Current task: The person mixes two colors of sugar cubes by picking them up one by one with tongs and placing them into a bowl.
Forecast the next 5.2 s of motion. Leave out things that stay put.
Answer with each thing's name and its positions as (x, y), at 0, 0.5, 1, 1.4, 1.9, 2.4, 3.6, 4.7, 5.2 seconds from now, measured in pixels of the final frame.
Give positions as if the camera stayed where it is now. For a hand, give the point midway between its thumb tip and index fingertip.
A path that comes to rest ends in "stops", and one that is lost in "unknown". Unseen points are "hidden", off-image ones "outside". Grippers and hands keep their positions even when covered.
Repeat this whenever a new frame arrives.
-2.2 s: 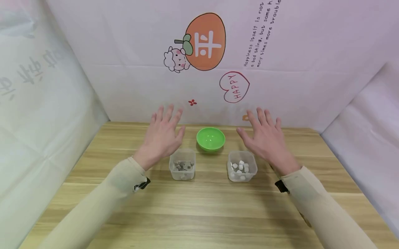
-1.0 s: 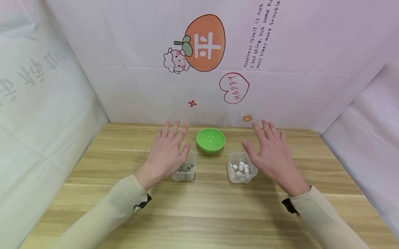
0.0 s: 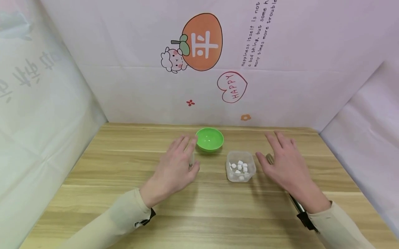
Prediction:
metal tongs with dark grips: (287, 189) (287, 189) (287, 189) (287, 189) (287, 189) (290, 188) (289, 188) (295, 176) (299, 168)
left hand: (202, 149) (219, 158) (229, 162) (234, 162) (236, 164) (237, 165) (238, 167) stops
right hand: (266, 144) (274, 156) (279, 165) (286, 171) (294, 181) (296, 188) (295, 196) (305, 178) (318, 169)

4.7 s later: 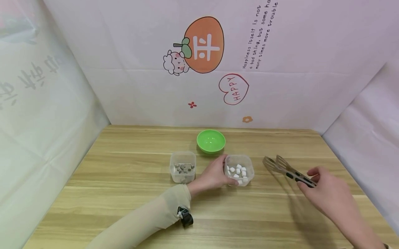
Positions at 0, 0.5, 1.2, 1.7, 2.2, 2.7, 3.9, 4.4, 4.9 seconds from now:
metal tongs with dark grips: (297, 177) (301, 169) (311, 167) (310, 164) (311, 159) (308, 161) (300, 161) (290, 150) (277, 146)
right hand: (308, 180) (321, 170) (323, 160) (319, 155) (316, 151) (305, 162) (295, 163) (287, 150) (275, 146)

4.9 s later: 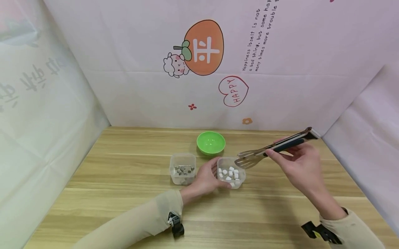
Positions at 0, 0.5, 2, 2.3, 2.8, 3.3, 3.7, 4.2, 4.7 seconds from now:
metal tongs with dark grips: (276, 148) (262, 151) (246, 156) (245, 157) (245, 156) (248, 155) (251, 152) (255, 148) (261, 138)
right hand: (274, 148) (262, 150) (247, 154) (245, 155) (246, 154) (248, 152) (252, 149) (258, 144) (263, 134)

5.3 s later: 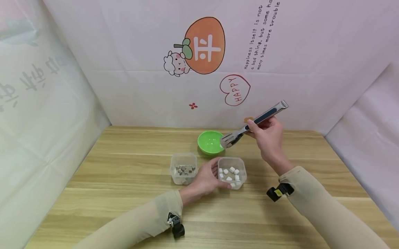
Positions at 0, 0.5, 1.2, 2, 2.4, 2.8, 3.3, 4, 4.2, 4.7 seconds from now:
metal tongs with dark grips: (252, 124) (243, 123) (236, 125) (248, 121) (259, 132) (252, 146) (245, 153) stops
white sugar cube: (223, 143) (219, 141) (216, 144) (212, 150) stops
right hand: (254, 121) (245, 119) (238, 123) (250, 118) (259, 128) (252, 143) (245, 151) stops

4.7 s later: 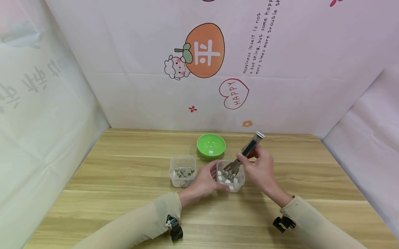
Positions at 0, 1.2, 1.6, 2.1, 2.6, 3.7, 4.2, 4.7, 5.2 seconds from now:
metal tongs with dark grips: (243, 156) (256, 146) (258, 140) (250, 130) (242, 126) (237, 126) (243, 124) (255, 128) (257, 144)
white sugar cube: hidden (229, 168) (228, 162) (222, 149) (219, 145) (217, 146) (214, 151) stops
right hand: (244, 154) (257, 144) (259, 136) (251, 126) (244, 121) (238, 123) (244, 120) (256, 126) (257, 142)

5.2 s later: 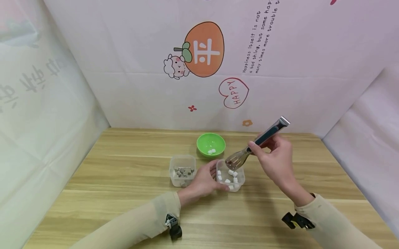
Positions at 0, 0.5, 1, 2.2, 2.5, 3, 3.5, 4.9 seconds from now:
metal tongs with dark grips: (257, 143) (251, 152) (241, 155) (237, 153) (238, 151) (237, 152) (237, 154) (247, 150)
right hand: (256, 141) (251, 151) (241, 152) (237, 151) (240, 150) (238, 150) (238, 152) (248, 147)

